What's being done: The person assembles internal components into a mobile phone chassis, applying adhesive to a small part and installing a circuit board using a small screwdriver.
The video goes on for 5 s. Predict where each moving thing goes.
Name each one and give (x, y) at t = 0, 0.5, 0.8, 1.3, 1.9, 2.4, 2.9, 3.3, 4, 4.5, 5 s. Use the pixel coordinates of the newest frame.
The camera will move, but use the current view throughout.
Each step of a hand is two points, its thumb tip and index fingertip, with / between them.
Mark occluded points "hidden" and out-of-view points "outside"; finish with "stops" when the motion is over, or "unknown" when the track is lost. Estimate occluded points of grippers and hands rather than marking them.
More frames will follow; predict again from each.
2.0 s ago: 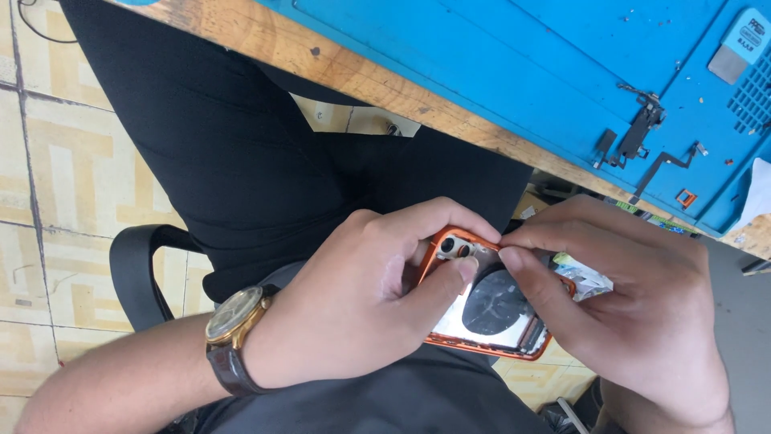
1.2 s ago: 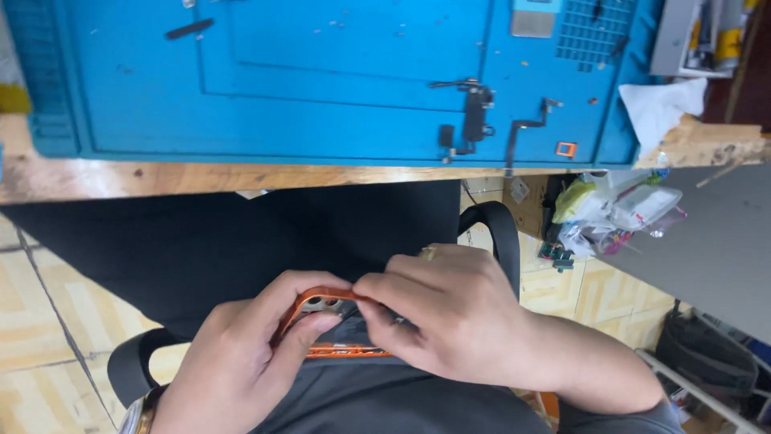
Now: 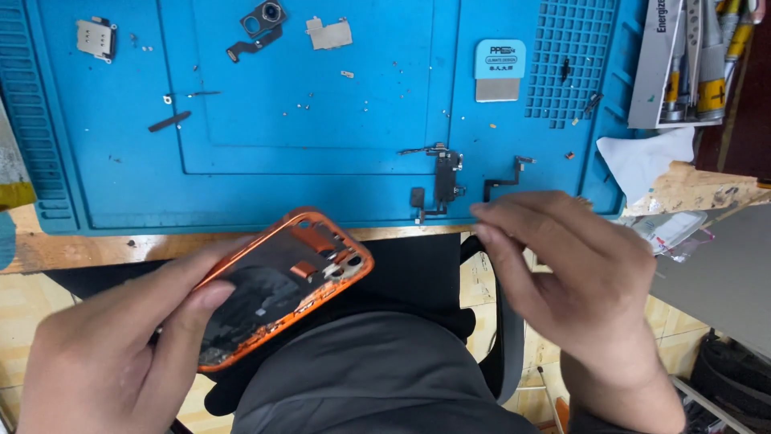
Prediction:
orange phone chassis: (253, 299) (277, 230) (277, 224) (268, 224) (238, 216) stops
black flex cable assembly with metal plate: (446, 178) (446, 178) (454, 202) (452, 210) (455, 243) (449, 241) (462, 258) (467, 284) (470, 273) (465, 271) hidden
left hand: (224, 303)/(239, 246) (264, 218)/(260, 178) (269, 200)/(253, 175) (251, 227)/(242, 172) (414, 246)/(411, 163) (436, 239)/(430, 230) (462, 256)/(468, 241) (468, 283)/(476, 260) (482, 291)/(496, 246) (475, 297)/(470, 281) (477, 289)/(499, 247)
right hand: (477, 238)/(475, 219) (467, 226)/(472, 194) (470, 223)/(471, 200) (470, 233)/(473, 210) (479, 271)/(490, 243) (468, 268)/(481, 247) (477, 281)/(486, 256) (480, 284)/(490, 265) (480, 287)/(478, 265) (480, 289)/(483, 274) (478, 282)/(477, 260)

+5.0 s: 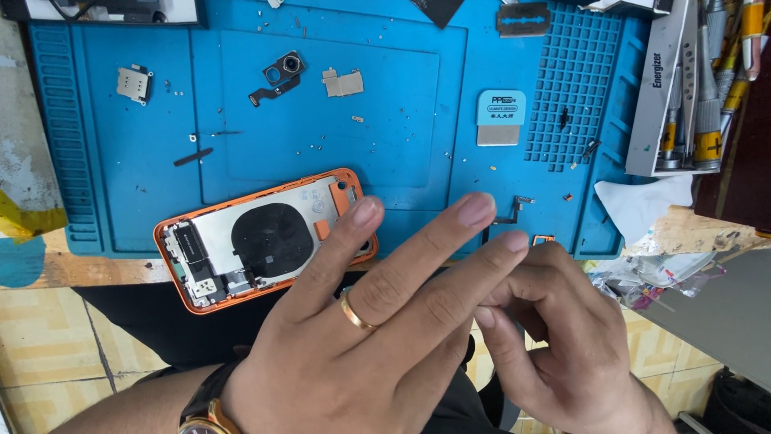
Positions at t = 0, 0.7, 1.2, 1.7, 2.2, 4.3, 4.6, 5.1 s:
black flex cable assembly with metal plate: hidden hidden hidden hidden (425, 282) hidden (362, 325) (372, 326)
tiny orange switch button: (567, 197) (567, 197) (567, 197) (567, 197) (567, 197) (567, 197) (590, 207) (628, 224)
left hand: (488, 320)/(509, 280) (487, 334)/(523, 267) (483, 326)/(523, 266) (485, 342)/(527, 264) (516, 400)/(527, 271) unknown
right hand: (487, 310)/(487, 288) (489, 319)/(491, 296) (493, 318)/(494, 296) (493, 313)/(492, 304) (494, 312)/(490, 276) (597, 191)/(589, 181) (611, 193)/(569, 190) (636, 220)/(641, 223)

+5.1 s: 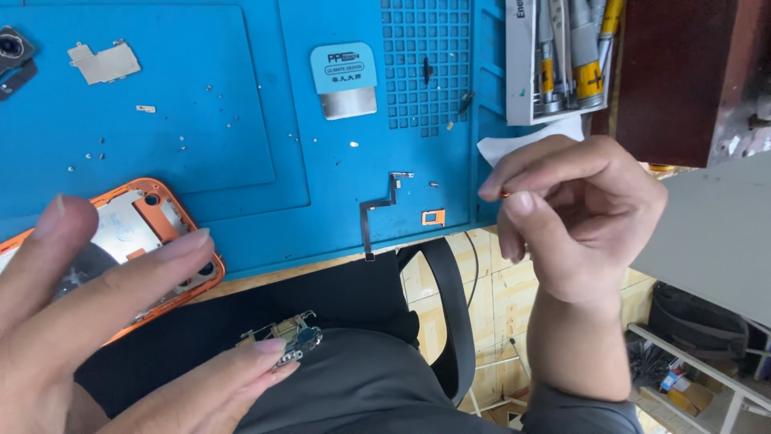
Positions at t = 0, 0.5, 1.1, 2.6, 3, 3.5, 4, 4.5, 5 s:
black flex cable assembly with metal plate: (281, 344) (280, 351) (310, 357) (304, 371) (320, 367) (326, 367) (309, 355) (284, 372) (297, 386)
tiny orange switch button: (506, 194) (499, 216) (490, 248) (375, 419) hidden hidden hidden (347, 428) outside
right hand: (513, 189)/(520, 190) (546, 225)/(559, 220) (499, 248)/(493, 241) (378, 416)/(376, 388) (379, 392)/(376, 359) (363, 377)/(375, 364) (376, 388)/(373, 351) (356, 427)/(358, 397) (355, 426)/(362, 399)

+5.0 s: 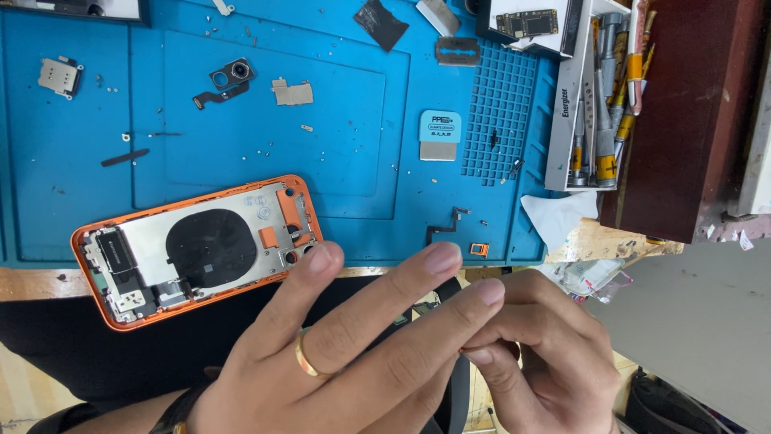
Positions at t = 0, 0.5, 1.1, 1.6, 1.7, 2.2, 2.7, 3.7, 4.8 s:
black flex cable assembly with metal plate: (423, 309) (450, 330) (439, 322) (435, 322) (437, 316) (444, 342) (446, 351) (447, 359) (444, 359)
left hand: (469, 366)/(489, 310) (458, 352)/(449, 365) (462, 424)/(466, 343) (465, 413)/(459, 344) (446, 388)/(465, 345) (451, 365)/(439, 357) (455, 381)/(439, 346) (441, 358)/(451, 352) (423, 363)/(461, 284)
right hand: (469, 338)/(463, 330) (477, 345)/(481, 329) (469, 353)/(464, 324) (472, 338)/(467, 318) (474, 340)/(475, 321) (463, 350)/(466, 328) (468, 348)/(469, 329) (462, 353)/(475, 339) (460, 363)/(472, 348)

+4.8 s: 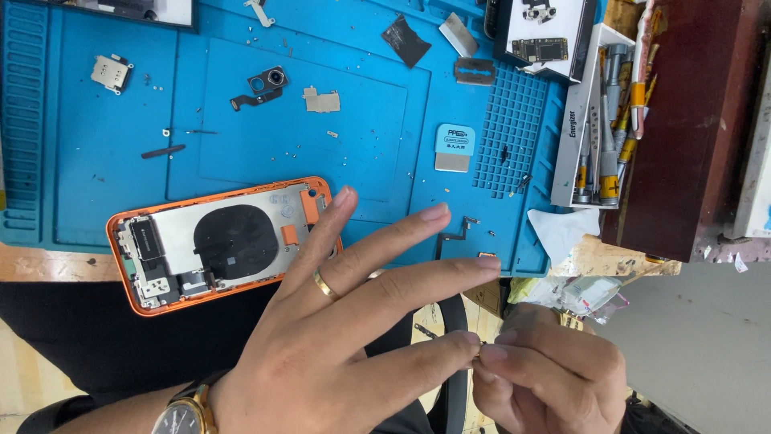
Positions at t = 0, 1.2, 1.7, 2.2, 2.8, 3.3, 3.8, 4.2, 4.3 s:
black flex cable assembly with metal plate: (471, 351) (474, 359) (487, 366) (479, 379) (474, 365) (473, 365) (482, 358) (458, 358) (448, 361)
tiny orange switch button: hidden (475, 368) (484, 372) (488, 377) hidden hidden hidden (457, 357) (444, 360)
left hand: (461, 347)/(497, 279) (460, 377)/(483, 367) (474, 396)/(503, 340) (478, 366)/(499, 369) (473, 364)/(496, 276) (471, 371)/(504, 289) (466, 386)/(485, 355) (444, 366)/(467, 348) (427, 361)/(432, 363)
right hand: (479, 359)/(493, 345) (482, 364)/(496, 360) (488, 366)/(497, 365) (494, 368)/(502, 362) (485, 363)/(494, 371) (482, 366)/(495, 372) (495, 367)/(506, 349) (460, 360)/(468, 336) (451, 360)/(460, 342)

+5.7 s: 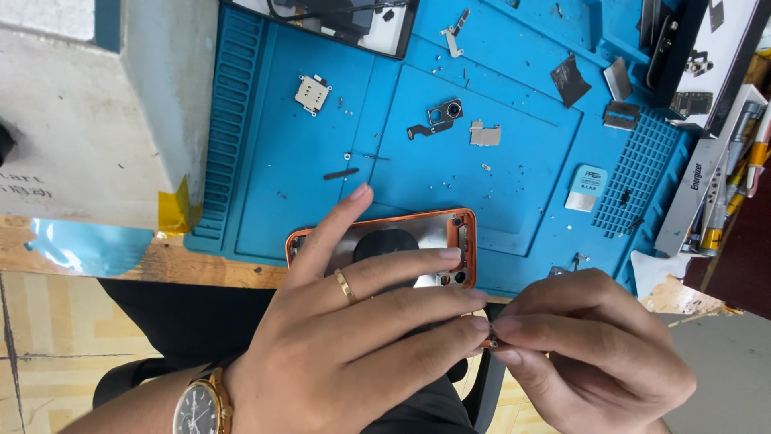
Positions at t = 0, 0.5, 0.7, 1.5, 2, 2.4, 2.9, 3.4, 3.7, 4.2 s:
black flex cable assembly with metal plate: (492, 338) (487, 342) (507, 344) (503, 343) (508, 359) (506, 363) (509, 372) (502, 365) (505, 367) (508, 372)
left hand: (470, 346)/(480, 339) (474, 352)/(481, 343) (473, 354)/(499, 351) (468, 361)/(490, 367) (471, 399)/(494, 392) (467, 402)/(485, 400) (477, 404)/(491, 407) (472, 399)/(489, 398) (472, 407)/(493, 399) (476, 407)/(493, 408)
right hand: (497, 343)/(505, 324) (496, 355)/(502, 342) (500, 363)/(505, 347) (497, 362)/(508, 349) (506, 372)/(513, 358) (501, 371)/(508, 364) (510, 371)/(515, 365) (501, 370)/(506, 364) (507, 381)/(513, 366) (508, 376)/(515, 372)

